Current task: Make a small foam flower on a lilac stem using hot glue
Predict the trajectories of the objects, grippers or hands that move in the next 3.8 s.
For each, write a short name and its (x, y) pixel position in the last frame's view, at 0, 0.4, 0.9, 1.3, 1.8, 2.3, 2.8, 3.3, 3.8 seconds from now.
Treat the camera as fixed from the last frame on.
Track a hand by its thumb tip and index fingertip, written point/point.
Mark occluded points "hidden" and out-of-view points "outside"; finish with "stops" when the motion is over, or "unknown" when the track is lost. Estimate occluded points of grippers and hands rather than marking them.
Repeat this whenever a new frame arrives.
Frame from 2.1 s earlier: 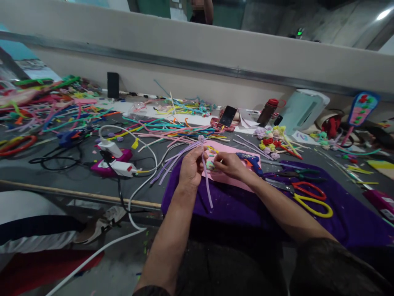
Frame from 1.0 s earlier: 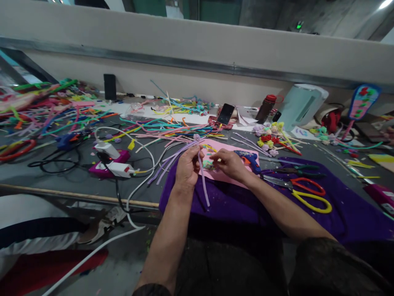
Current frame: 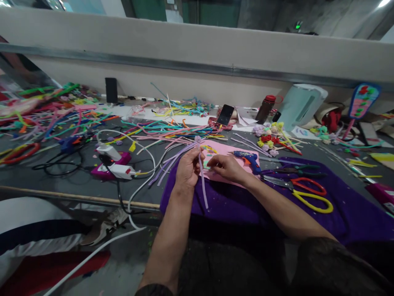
lilac stem with small flower: (202, 173) (204, 174) (206, 179) (209, 180) (212, 181) (214, 184) (214, 185) (211, 188) (211, 188)
left hand: (201, 150)/(204, 150) (204, 152)/(206, 152) (208, 153)/(210, 153) (212, 154)/(213, 160) (215, 156)/(215, 161) (215, 155)/(214, 163) (215, 156)/(214, 164) stops
right hand: (213, 168)/(209, 166) (206, 170)/(205, 166) (218, 157)/(216, 154) (218, 156)/(217, 155) (219, 157)/(217, 158) (218, 155)/(220, 161) (220, 157)/(220, 160) (220, 161)/(218, 163) (220, 161)/(220, 163)

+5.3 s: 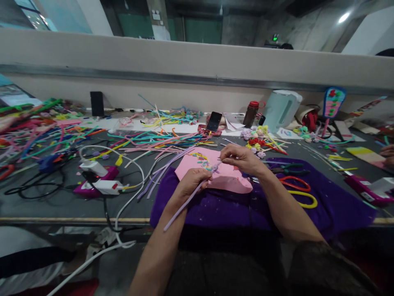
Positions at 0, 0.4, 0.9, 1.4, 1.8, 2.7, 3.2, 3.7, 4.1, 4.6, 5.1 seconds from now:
lilac stem with small flower: (194, 194) (194, 196) (194, 197) (194, 197) (194, 196) (195, 193) (195, 194) (205, 194) (207, 189) (209, 186) (208, 188)
left hand: (212, 175)/(211, 181) (212, 177)/(212, 183) (213, 177)/(212, 184) (213, 177)/(213, 183) (212, 176)/(211, 183) (208, 168)/(210, 174) (210, 170)/(212, 177) (206, 166)/(210, 170) (202, 164)/(208, 167) (204, 165)/(209, 167) (203, 165)/(205, 166)
right hand: (224, 161)/(222, 162) (223, 168)/(220, 169) (220, 169)/(219, 170) (221, 168)/(219, 170) (222, 165)/(215, 164) (215, 166)/(209, 153) (215, 169)/(208, 160) (223, 153)/(217, 148) (212, 164)/(213, 172) (206, 177)/(208, 182) (208, 173)/(213, 180)

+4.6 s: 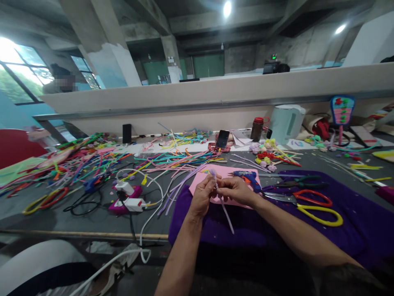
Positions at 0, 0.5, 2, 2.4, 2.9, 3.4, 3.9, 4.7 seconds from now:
lilac stem with small flower: (222, 200) (220, 203) (214, 202) (213, 203) (212, 201) (218, 208) (221, 211) (219, 213)
left hand: (215, 181)/(220, 182) (215, 180)/(216, 182) (211, 178)/(212, 180) (211, 177)/(213, 179) (209, 177)/(211, 177) (215, 179)/(217, 182) (219, 182)/(221, 187) (222, 183)/(222, 190)
right hand: (218, 192)/(220, 196) (219, 188)/(225, 194) (251, 163)/(250, 154) (231, 177)/(228, 179) (231, 184)/(231, 185) (227, 181)/(225, 178) (223, 184)/(221, 183) (227, 184)/(226, 185)

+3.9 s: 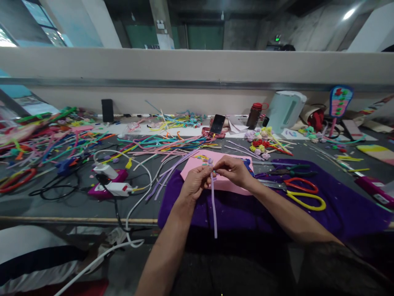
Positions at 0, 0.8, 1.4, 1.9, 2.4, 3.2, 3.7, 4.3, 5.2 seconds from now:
lilac stem with small flower: (213, 197) (212, 200) (210, 196) (211, 194) stops
blue hot glue gun: (246, 164) (246, 164) (246, 164) (246, 164) (244, 162) (240, 151) (236, 157) (236, 162) (237, 161)
left hand: (212, 168)/(214, 174) (216, 170)/(215, 177) (215, 169)/(214, 176) (215, 167)/(213, 174) (215, 168)/(213, 174) (210, 168)/(209, 171) stops
right hand: (217, 171)/(215, 170) (221, 171)/(220, 172) (220, 167)/(219, 170) (252, 148)/(253, 152) (242, 168)/(250, 170) (241, 162)/(240, 157) (235, 172)/(234, 162) (235, 175)/(233, 171) (236, 173)/(234, 169)

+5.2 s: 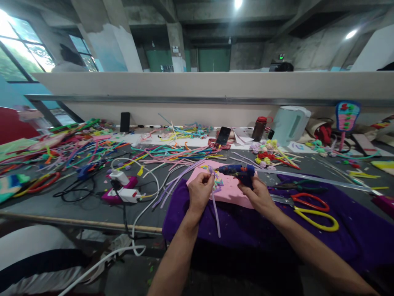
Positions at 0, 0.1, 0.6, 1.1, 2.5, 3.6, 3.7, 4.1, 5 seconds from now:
lilac stem with small flower: (214, 202) (214, 202) (214, 202) (214, 202) (214, 214) (208, 212) stops
left hand: (214, 176)/(213, 180) (214, 176)/(213, 180) (213, 177)/(213, 180) (213, 177)/(213, 180) (228, 185)/(224, 193) (232, 195)/(231, 201) stops
right hand: (241, 185)/(239, 180) (241, 185)/(239, 179) (241, 185)/(238, 180) (240, 185)/(237, 181) (236, 186)/(233, 184) (242, 187)/(240, 188) stops

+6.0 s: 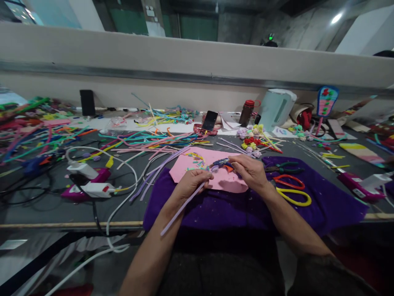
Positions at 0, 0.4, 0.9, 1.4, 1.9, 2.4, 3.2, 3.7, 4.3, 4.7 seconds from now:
lilac stem with small flower: (188, 201) (187, 194) (193, 188) (197, 189) (193, 196) (193, 199) (199, 196) (196, 197) (206, 184) (213, 182)
scissors with red and yellow handles: (288, 189) (288, 189) (288, 189) (288, 189) (288, 189) (288, 189) (280, 184) (287, 184) (254, 159) (224, 172)
left hand: (212, 175)/(213, 180) (203, 167)/(207, 170) (196, 166)/(199, 167) (198, 164)/(199, 165) (206, 171)/(207, 174) (208, 173)/(210, 179) (208, 171)/(209, 174) (205, 170)/(207, 172) (202, 159)/(204, 159) (201, 160)/(203, 160)
right hand: (234, 167)/(227, 162) (223, 176)/(219, 172) (221, 179)/(217, 176) (221, 180)/(218, 178) (226, 172)/(221, 156) (216, 176)/(211, 158) (293, 191)/(281, 181) (308, 188)/(289, 172) (242, 176)/(243, 147) (218, 178)/(220, 155)

